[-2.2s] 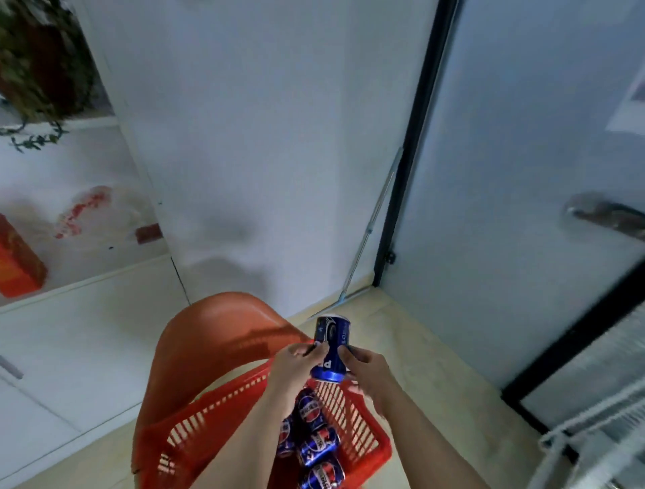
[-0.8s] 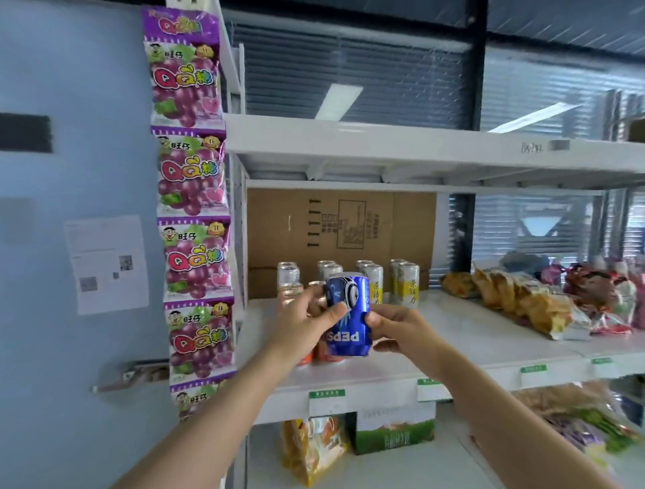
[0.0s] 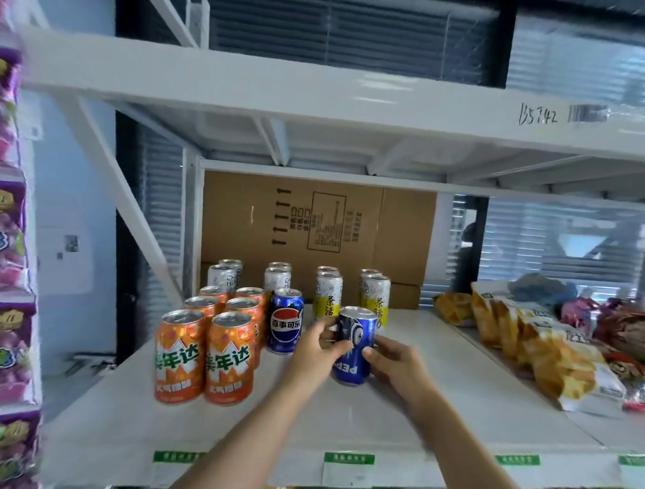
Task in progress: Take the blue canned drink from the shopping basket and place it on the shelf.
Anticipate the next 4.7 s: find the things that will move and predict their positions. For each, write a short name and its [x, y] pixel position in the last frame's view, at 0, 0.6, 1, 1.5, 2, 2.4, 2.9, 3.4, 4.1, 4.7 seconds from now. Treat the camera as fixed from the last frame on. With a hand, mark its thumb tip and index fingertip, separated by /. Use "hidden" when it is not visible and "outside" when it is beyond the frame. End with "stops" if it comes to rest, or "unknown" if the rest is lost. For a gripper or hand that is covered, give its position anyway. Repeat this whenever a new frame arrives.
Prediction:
blue Pepsi can: [354, 346] [372, 345] [365, 339] [347, 352] [346, 356] [347, 360] [336, 353] [324, 332] [319, 326] [319, 325]
left hand: [352, 343]/[343, 317] [361, 346]/[350, 334] [349, 326]/[346, 328] [354, 324]/[351, 307] [356, 328]/[353, 318] [357, 330]/[354, 321] [335, 323]/[350, 313] [322, 307]/[333, 297] [320, 305]/[329, 295] [318, 301]/[329, 291]
right hand: [356, 355]/[354, 344] [365, 339]/[368, 332] [374, 333]/[374, 328] [345, 371]/[344, 355] [347, 365]/[348, 345] [349, 372]/[351, 343] [342, 368]/[344, 345] [325, 346]/[332, 333] [325, 340]/[326, 325] [322, 335]/[329, 324]

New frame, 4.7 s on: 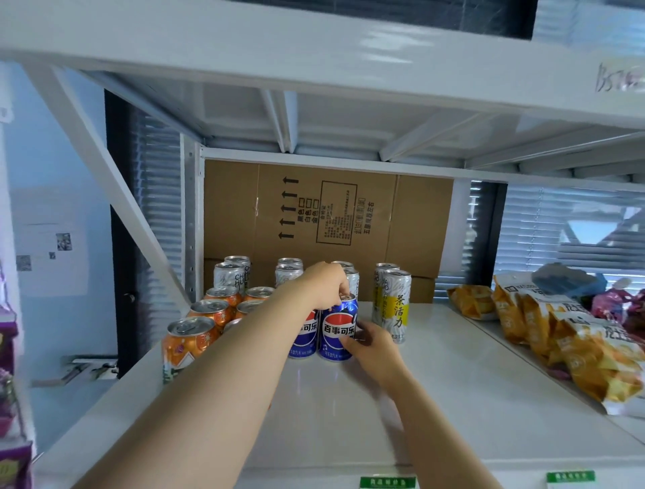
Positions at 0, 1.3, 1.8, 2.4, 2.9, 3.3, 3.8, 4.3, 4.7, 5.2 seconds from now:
left hand: [337, 301]/[348, 290] outside unknown
right hand: [341, 338]/[348, 324] outside unknown

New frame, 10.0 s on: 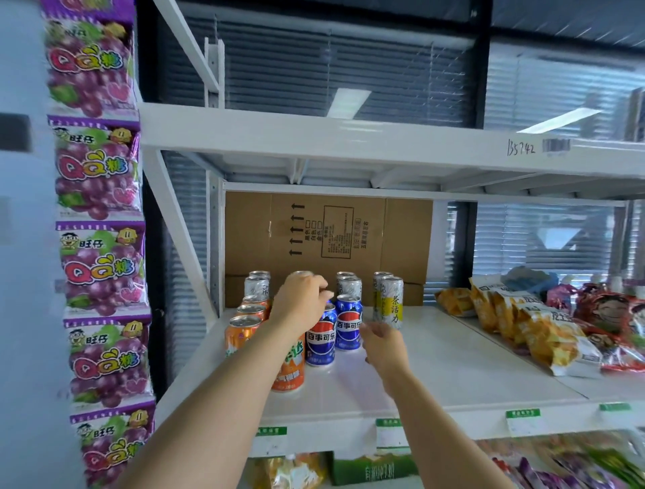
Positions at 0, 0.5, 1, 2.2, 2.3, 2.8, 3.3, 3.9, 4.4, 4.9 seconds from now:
left hand: [330, 288]/[326, 278] [253, 316]/[250, 313] unknown
right hand: [359, 327]/[355, 330] [334, 345]/[321, 366] outside unknown

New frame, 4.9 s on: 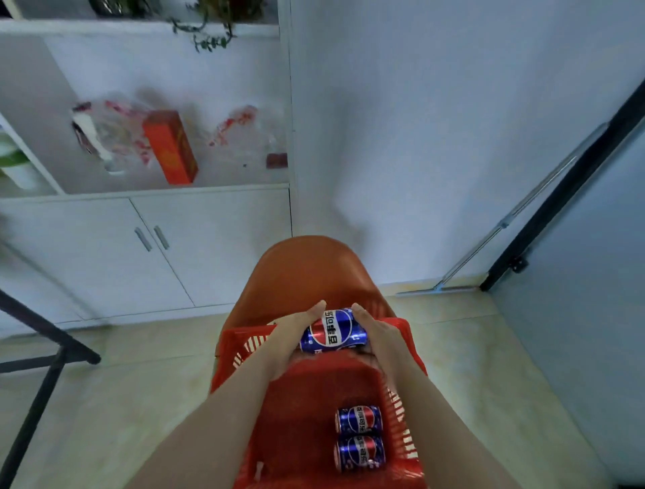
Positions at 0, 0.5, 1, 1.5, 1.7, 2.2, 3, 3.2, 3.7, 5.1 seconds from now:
blue Pepsi can: [334, 331] [327, 295] outside hidden hidden hidden hidden hidden hidden hidden
left hand: [328, 304]/[330, 317] [305, 253]/[318, 273] unknown
right hand: [351, 309]/[348, 326] [371, 269]/[358, 304] unknown

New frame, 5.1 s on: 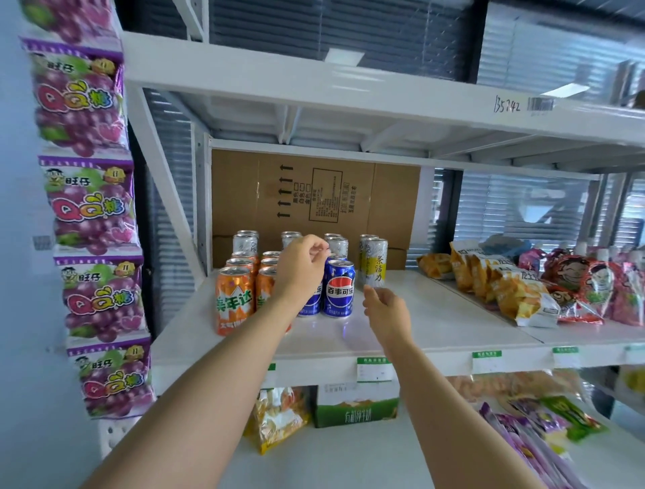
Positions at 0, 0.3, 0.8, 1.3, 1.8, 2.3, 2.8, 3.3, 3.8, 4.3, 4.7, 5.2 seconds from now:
left hand: [325, 248]/[326, 244] [327, 253]/[327, 256] [101, 470]/[105, 471] unknown
right hand: [367, 284]/[362, 294] [375, 292]/[364, 308] [277, 414]/[261, 458] unknown

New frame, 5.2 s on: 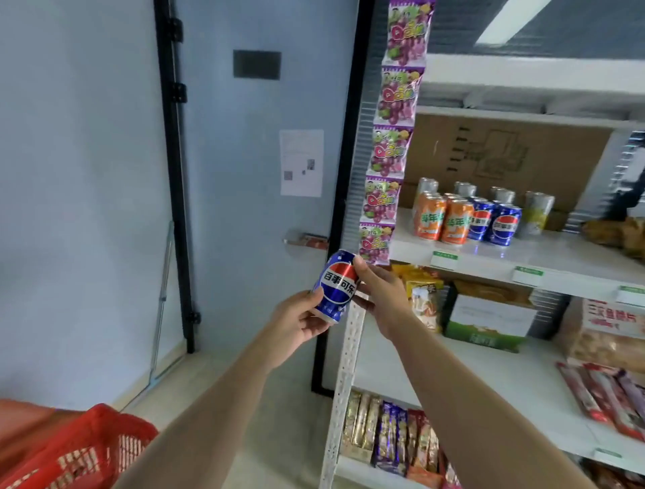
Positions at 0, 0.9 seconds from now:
blue Pepsi can: [337, 286] [521, 240]
left hand: [323, 294]/[331, 299] [530, 198]/[524, 199]
right hand: [352, 260]/[351, 267] [518, 234]/[526, 229]

